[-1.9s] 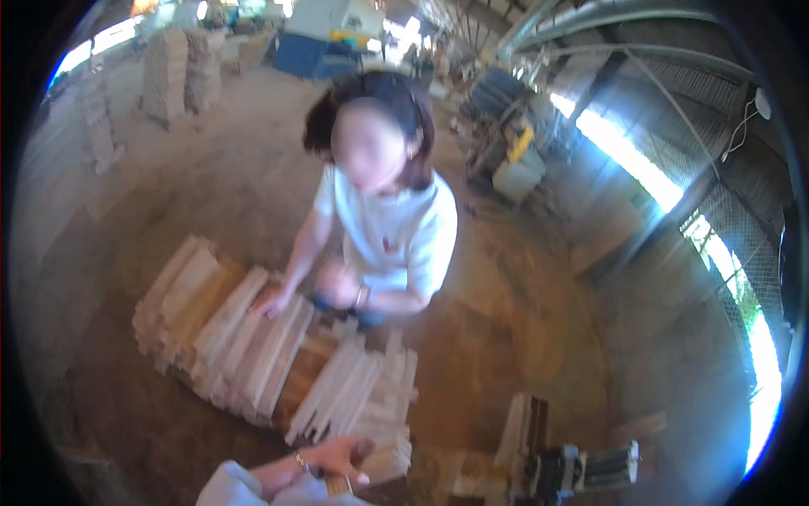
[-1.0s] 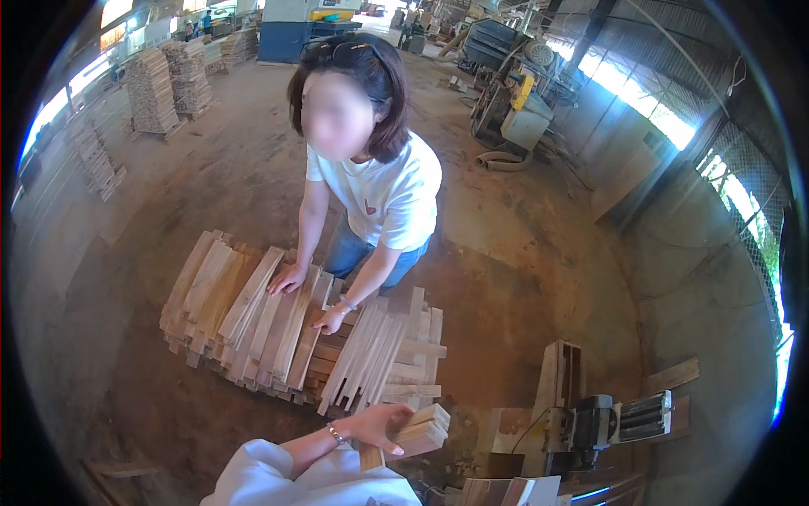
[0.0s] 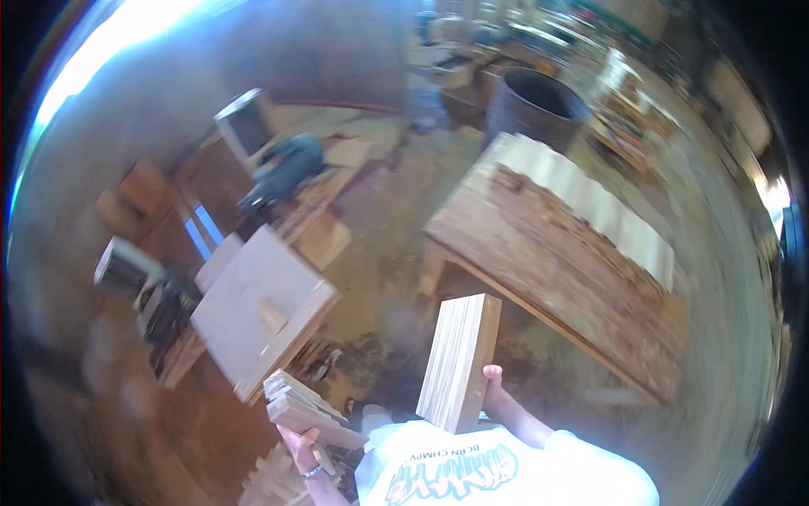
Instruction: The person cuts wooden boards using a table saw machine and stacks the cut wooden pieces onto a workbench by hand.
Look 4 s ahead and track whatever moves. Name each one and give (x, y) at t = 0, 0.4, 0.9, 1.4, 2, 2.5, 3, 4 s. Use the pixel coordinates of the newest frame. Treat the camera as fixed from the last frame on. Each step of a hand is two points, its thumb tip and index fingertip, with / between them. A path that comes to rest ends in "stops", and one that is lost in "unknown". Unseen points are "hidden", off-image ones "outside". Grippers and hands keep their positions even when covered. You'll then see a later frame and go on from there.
bundle of uneven wood offcuts: (310, 412) (377, 329) (532, 85) hidden hidden hidden hidden hidden
bundle of evenly cut wooden slats: (459, 362) (552, 378) (588, 329) (600, 349) (674, 327) (666, 302) (667, 294) (671, 284)
left hand: (311, 431)/(278, 405) (362, 333)/(354, 314) (520, 72)/(519, 78) (593, 192)/(592, 195) (594, 336)/(593, 333) (579, 386)/(574, 383) (580, 379)/(575, 376) (559, 368)/(554, 365)
right hand: (478, 375)/(447, 366) (574, 392)/(547, 371) (607, 341)/(587, 324) (614, 357)/(593, 351) (688, 327)/(670, 327) (674, 295)/(664, 299) (673, 286)/(666, 293) (665, 281)/(671, 287)

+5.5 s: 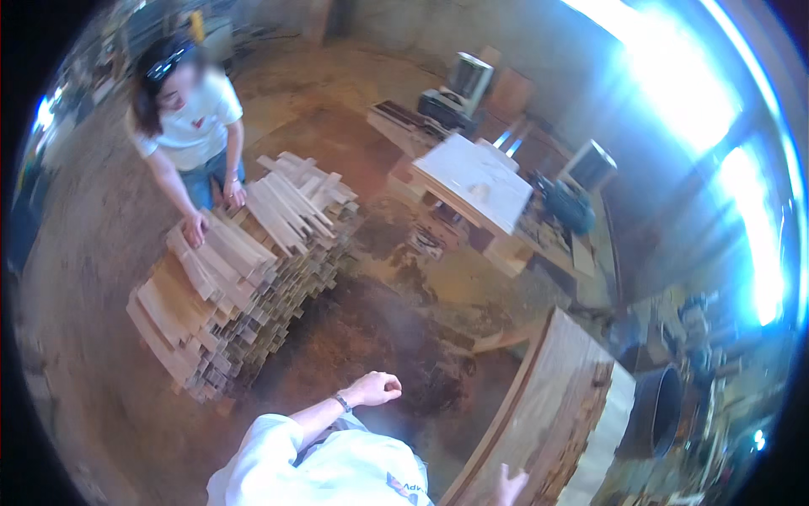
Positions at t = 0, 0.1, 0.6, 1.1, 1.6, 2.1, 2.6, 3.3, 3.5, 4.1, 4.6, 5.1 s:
bundle of long wooden slats: (269, 214) (269, 214) (269, 214) (269, 214) (262, 212) (263, 209) (265, 216) (277, 198) (313, 162) (432, 137) (438, 159) (433, 162)
left hand: (399, 393)/(398, 390) (397, 375)/(396, 371) (362, 293)/(359, 291) (316, 244)/(288, 253) (295, 246)/(259, 248) (293, 246)/(260, 247) (301, 259)/(264, 258) (303, 240)/(271, 251) (319, 212)/(290, 203) (399, 151)/(423, 142) (383, 141)/(378, 134) (402, 163)/(393, 168)
right hand: (503, 464)/(521, 467) (477, 442)/(494, 442) (439, 380)/(446, 380) (425, 184)/(427, 182) (431, 180)/(439, 184) (433, 177)/(442, 184) (433, 178)/(440, 184) (432, 181)/(440, 186) (423, 181)/(429, 183) (421, 155)/(432, 147) (419, 162)/(435, 161) (426, 183)/(443, 172)

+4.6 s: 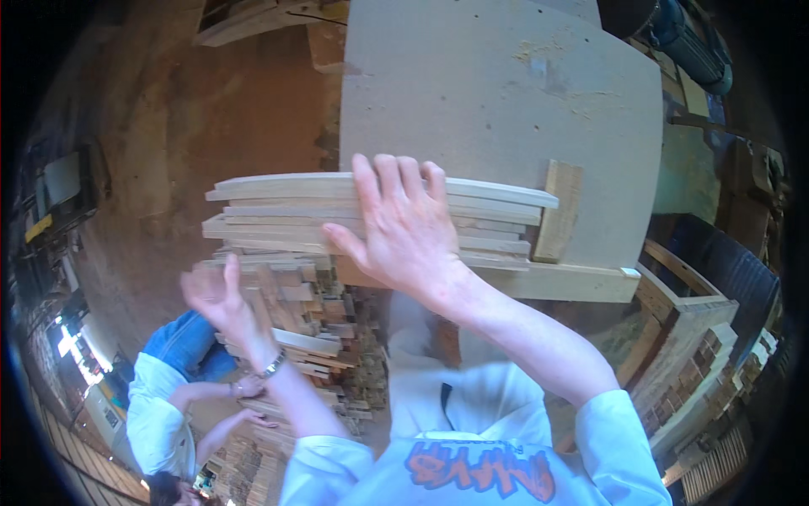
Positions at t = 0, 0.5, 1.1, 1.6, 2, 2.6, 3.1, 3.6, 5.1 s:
bundle of long wooden slats: (377, 218) (369, 216) (344, 219) (322, 231) (314, 227) (312, 216) (345, 222) (365, 165) outside
left hand: (236, 255)/(215, 239) (311, 230)/(308, 216) (264, 210)/(247, 209) (290, 202)/(264, 199) (265, 175)/(236, 169) (282, 172)/(253, 155) (280, 233)/(260, 183) (275, 184)/(280, 125) (288, 56)/(255, 32)
right hand: (339, 226)/(369, 161) (402, 272)/(418, 183) (447, 296)/(455, 202) (478, 285)/(486, 200) (492, 270)/(493, 188) (480, 267)/(481, 192) (463, 274)/(468, 184) (465, 240)/(464, 130) outside

